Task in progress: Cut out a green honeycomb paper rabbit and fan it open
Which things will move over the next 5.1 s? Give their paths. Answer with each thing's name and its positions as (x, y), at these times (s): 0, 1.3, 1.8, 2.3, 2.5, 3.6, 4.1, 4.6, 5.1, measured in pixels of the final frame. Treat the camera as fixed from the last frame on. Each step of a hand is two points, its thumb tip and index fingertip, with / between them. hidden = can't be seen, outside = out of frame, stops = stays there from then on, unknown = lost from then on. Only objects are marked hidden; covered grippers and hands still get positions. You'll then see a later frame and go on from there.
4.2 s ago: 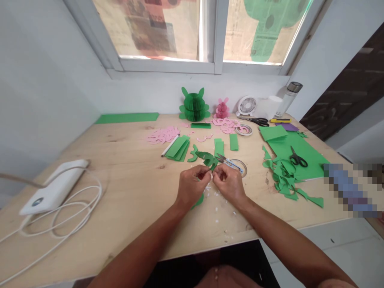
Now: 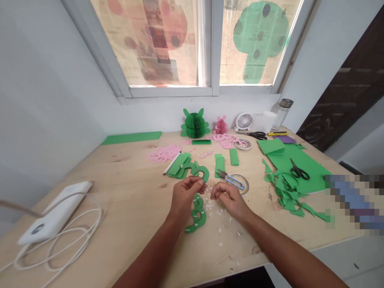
green wavy layered paper cutout: (197, 169) (217, 175) (217, 174) (213, 174) (213, 173) (201, 181) (209, 195) (212, 191) (212, 191)
left hand: (204, 182)/(204, 182) (218, 193)/(215, 188) (216, 191)/(215, 187) (214, 187)/(213, 191) (214, 187)/(213, 192) (199, 178)/(195, 176) (211, 188)/(209, 189) (212, 191)/(213, 193) (212, 193)/(213, 194)
right hand: (216, 195)/(212, 200) (221, 185)/(219, 183) (220, 186)/(220, 183) (217, 186)/(217, 185) (217, 186)/(216, 184) (207, 196)/(213, 202) (217, 188)/(213, 185) (216, 189)/(215, 189) (217, 190)/(214, 191)

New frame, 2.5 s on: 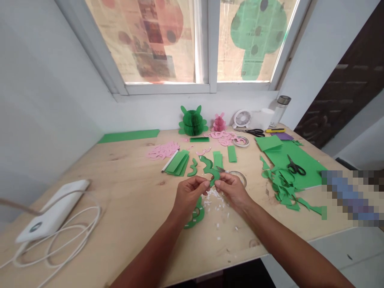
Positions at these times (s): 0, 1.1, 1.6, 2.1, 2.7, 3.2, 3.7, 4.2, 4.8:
green wavy layered paper cutout: (210, 170) (199, 178) (206, 192) (209, 188) (209, 188) (209, 194) (206, 191) (207, 188) (207, 192)
left hand: (211, 183)/(210, 188) (197, 175)/(193, 173) (208, 185)/(206, 185) (210, 188)/(211, 189) (209, 189)/(211, 191) (210, 188)/(209, 189) (208, 183)/(204, 183) (207, 181)/(204, 179) (204, 178)/(202, 182)
right hand: (214, 183)/(213, 180) (205, 192)/(210, 198) (214, 184)/(210, 182) (213, 186)/(212, 185) (214, 186)/(212, 187) (216, 185)/(213, 187) (217, 185)/(214, 185) (210, 189)/(214, 195) (208, 191)/(214, 197)

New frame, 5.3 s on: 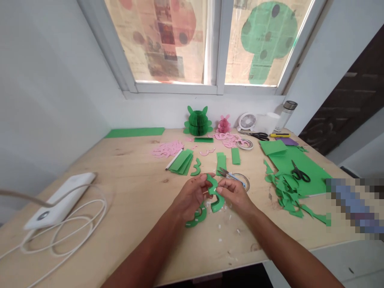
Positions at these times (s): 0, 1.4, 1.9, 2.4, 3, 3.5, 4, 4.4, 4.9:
green wavy layered paper cutout: (215, 193) (209, 183) (207, 180) (207, 181) (209, 182) (210, 183) (209, 184) (214, 182) (213, 184)
left hand: (208, 177)/(213, 175) (210, 179)/(207, 177) (206, 176)/(203, 174) (206, 177)/(205, 173) (209, 178)/(208, 172) (214, 184)/(214, 174) (214, 183)/(213, 176) (212, 181)/(213, 173) (206, 178)/(202, 168)
right hand: (216, 189)/(217, 193) (223, 182)/(219, 180) (224, 177)/(219, 179) (223, 180)/(217, 178) (220, 181)/(216, 184) (215, 188)/(213, 183) (212, 190)/(214, 181) (216, 187)/(216, 178) (218, 187)/(215, 180)

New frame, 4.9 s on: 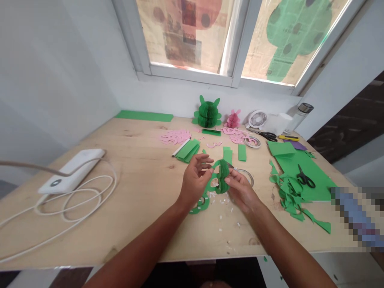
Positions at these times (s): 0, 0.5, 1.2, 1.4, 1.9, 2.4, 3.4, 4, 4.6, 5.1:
green wavy layered paper cutout: (221, 176) (220, 178) (220, 181) (219, 181) (220, 183) (219, 185) (231, 173) (227, 172) (231, 167) (230, 167)
left hand: (214, 170)/(211, 159) (218, 176)/(221, 170) (217, 175)/(220, 175) (217, 175)/(220, 176) (217, 175)/(220, 178) (214, 173)/(216, 177) (225, 185)/(225, 168) (225, 183)/(221, 165) (222, 182)/(226, 175) (224, 180)/(225, 182)
right hand: (225, 179)/(223, 173) (223, 181)/(218, 175) (221, 180)/(218, 185) (221, 182)/(221, 188) (222, 184)/(222, 190) (221, 183)/(219, 190) (235, 170)/(228, 169) (232, 171)/(227, 170) (231, 173)/(232, 179) (228, 176)/(229, 179)

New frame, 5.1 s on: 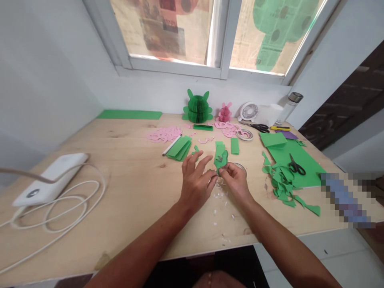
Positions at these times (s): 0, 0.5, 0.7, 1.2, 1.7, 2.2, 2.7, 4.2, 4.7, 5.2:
green wavy layered paper cutout: (221, 162) (220, 162) (221, 162) (220, 163) (220, 164) (219, 164) (212, 170) (214, 172) hidden hidden
left hand: (216, 175)/(216, 177) (215, 175)/(216, 179) (216, 176)/(217, 178) (215, 176)/(217, 180) (208, 170)/(210, 170) (202, 163)/(205, 168) (212, 171)/(210, 163) (208, 167)/(206, 164) (191, 182)/(199, 181) (191, 178)/(192, 178)
right hand: (220, 170)/(221, 174) (218, 171)/(220, 175) (218, 171)/(219, 175) (218, 172)/(220, 177) (220, 169)/(222, 175) (219, 169)/(222, 174) (214, 175)/(217, 181) (214, 171)/(217, 174) unknown

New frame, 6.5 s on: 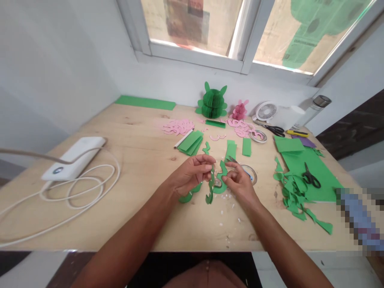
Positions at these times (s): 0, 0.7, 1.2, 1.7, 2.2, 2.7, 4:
green wavy layered paper cutout: (223, 177) (219, 185) (224, 181) (224, 178) (225, 178) (223, 176) (225, 185)
green wavy paper piece with tape dots: (211, 186) (213, 184) (214, 182) (216, 181) (217, 178) (216, 178) (219, 185)
left hand: (214, 169)/(214, 163) (217, 168)/(215, 165) (217, 166)/(215, 162) (223, 175)/(222, 171) (220, 173)/(218, 165) (222, 173)/(219, 166) (221, 176)/(221, 168)
right hand: (223, 177)/(225, 167) (220, 181)/(223, 191) (226, 177)/(228, 186) (227, 176)/(225, 184) (226, 176)/(224, 182) (225, 175)/(223, 181) (224, 179)/(223, 188)

